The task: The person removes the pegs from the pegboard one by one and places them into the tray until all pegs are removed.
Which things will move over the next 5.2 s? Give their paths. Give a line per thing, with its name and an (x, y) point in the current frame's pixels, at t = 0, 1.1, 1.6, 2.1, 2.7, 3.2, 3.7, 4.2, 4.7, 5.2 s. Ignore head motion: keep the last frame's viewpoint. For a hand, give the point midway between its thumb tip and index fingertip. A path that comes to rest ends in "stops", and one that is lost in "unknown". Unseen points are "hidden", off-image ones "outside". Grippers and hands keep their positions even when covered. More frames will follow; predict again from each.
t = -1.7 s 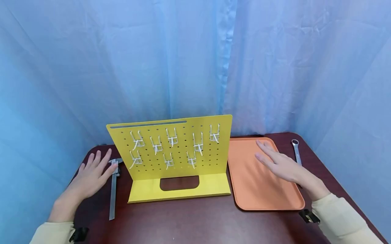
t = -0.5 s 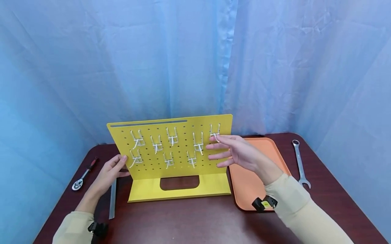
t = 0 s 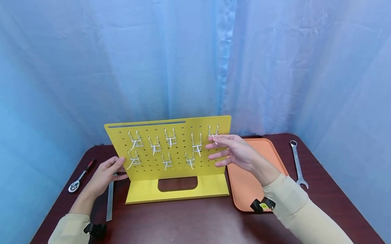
white metal peg hook: (213, 136) (214, 135) (214, 134) (226, 132) (251, 130) (243, 133) (238, 141) (238, 144) stops
right hand: (213, 140) (213, 140) (213, 139) (225, 139) (249, 137) (243, 137) (240, 145) (239, 149) stops

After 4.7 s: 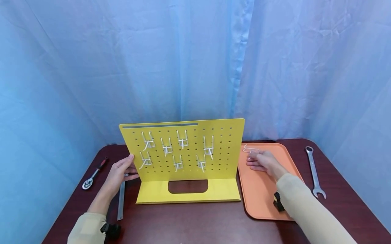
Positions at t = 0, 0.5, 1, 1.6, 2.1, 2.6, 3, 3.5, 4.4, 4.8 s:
right hand: (250, 154) (251, 154) (251, 153) (252, 151) (257, 134) (239, 146) (219, 153) (211, 151) (208, 154) (206, 154)

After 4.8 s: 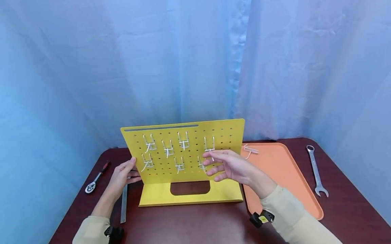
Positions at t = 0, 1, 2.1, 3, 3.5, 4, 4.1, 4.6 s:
white metal peg hook: (210, 150) (217, 144) (271, 126) (272, 142) (270, 145) (268, 149) stops
right hand: (208, 155) (216, 154) (267, 135) (267, 146) (265, 149) (264, 153) stops

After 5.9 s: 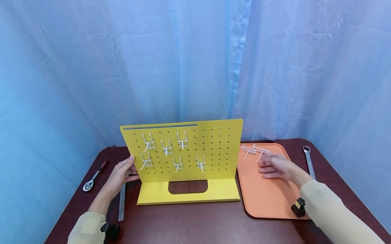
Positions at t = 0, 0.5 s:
right hand: (263, 158) (253, 154)

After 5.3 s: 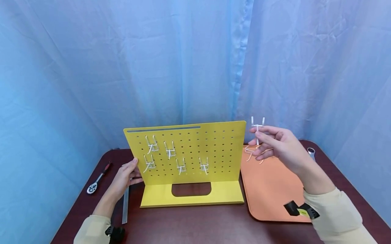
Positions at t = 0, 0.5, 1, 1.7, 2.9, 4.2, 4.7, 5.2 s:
white metal peg hook: (258, 126) (281, 127) (283, 141) (280, 152) (275, 153) stops
right hand: (255, 134) (279, 133) (281, 145) (276, 155) (277, 155) (276, 152) (251, 151) (211, 150)

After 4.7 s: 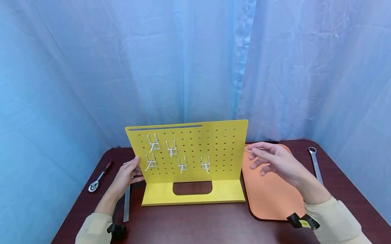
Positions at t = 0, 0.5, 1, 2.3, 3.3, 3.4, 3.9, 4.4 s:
white metal peg hook: (172, 148) (172, 148) (172, 148) (171, 149) (170, 148) (170, 148) (171, 146) (196, 139)
right hand: (253, 150) (212, 149) (185, 151) (170, 154) (170, 153) (170, 154) (172, 153) (197, 150)

